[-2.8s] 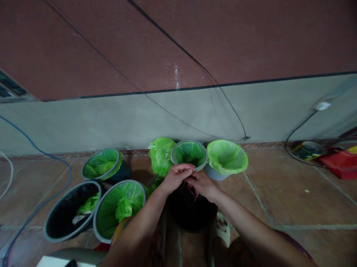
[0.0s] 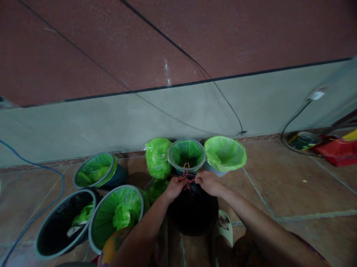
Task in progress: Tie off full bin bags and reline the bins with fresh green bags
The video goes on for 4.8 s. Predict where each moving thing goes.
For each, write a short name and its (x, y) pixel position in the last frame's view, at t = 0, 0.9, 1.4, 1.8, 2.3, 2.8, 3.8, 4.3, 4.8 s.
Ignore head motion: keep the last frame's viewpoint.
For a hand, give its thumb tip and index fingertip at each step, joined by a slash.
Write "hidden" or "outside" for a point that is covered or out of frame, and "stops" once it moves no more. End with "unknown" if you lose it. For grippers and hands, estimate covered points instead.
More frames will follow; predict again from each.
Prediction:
left hand: (191, 181)/(192, 184) (187, 186)/(191, 185) (186, 186)/(189, 186) (183, 186)/(186, 190) (182, 176)/(181, 181) (193, 186)/(192, 185) (184, 178)/(185, 183) (182, 179)/(184, 180) (188, 192)/(189, 189)
right hand: (198, 181)/(196, 186) (190, 186)/(184, 187) (194, 181)/(191, 184) (200, 181)/(198, 181) (189, 175)/(192, 182) (189, 167)/(188, 175) (188, 185)/(182, 180) (187, 192)/(184, 190) (187, 189)/(188, 187)

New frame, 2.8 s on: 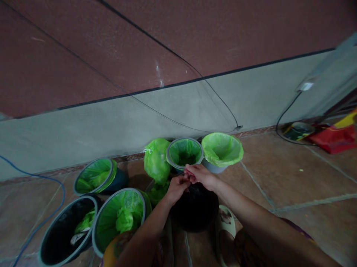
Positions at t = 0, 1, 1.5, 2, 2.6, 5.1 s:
black bin bag with red drawstring: (193, 202) (190, 202) (191, 203) (191, 203) (192, 201) (169, 189)
left hand: (192, 184)/(191, 183) (183, 177)/(184, 182) (181, 177)/(183, 178) (187, 190)/(188, 187) (180, 188)/(182, 191) (153, 170)/(159, 170)
right hand: (186, 165)/(186, 174) (187, 183)/(181, 179) (186, 190)/(184, 188) (186, 186)/(187, 185) (194, 186)/(190, 185) (149, 155)/(152, 160)

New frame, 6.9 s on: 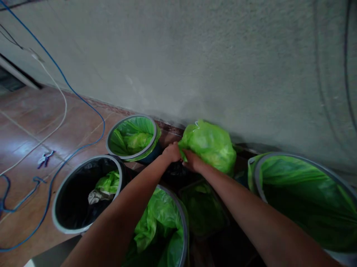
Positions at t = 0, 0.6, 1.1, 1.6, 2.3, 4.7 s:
black bin bag with red drawstring: (177, 171) (180, 174) (182, 178) hidden hidden hidden
tied full green bag: (209, 147) (205, 150) (199, 145) (200, 149) (198, 146) (198, 146)
fresh green bin liner: (201, 208) (201, 208) (201, 208) (216, 219) hidden hidden
right hand: (185, 159)/(183, 149) (210, 171)/(215, 150) (207, 163)/(206, 154) unknown

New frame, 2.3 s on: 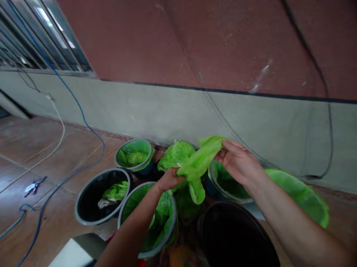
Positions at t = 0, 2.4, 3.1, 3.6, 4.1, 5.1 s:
fresh green bin liner: (198, 165) hidden outside outside outside hidden
left hand: (188, 180)/(190, 179) (229, 259)/(233, 230) (203, 245)/(204, 234) (214, 255)/(222, 253) outside/(232, 254) outside/(225, 261)
right hand: (222, 141)/(219, 143) outside unknown

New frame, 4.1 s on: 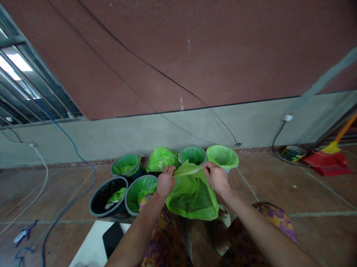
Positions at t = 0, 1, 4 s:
fresh green bin liner: (192, 193) (201, 198) (199, 191)
left hand: (171, 178)/(175, 171) (170, 179)/(174, 174) (190, 171)/(192, 172)

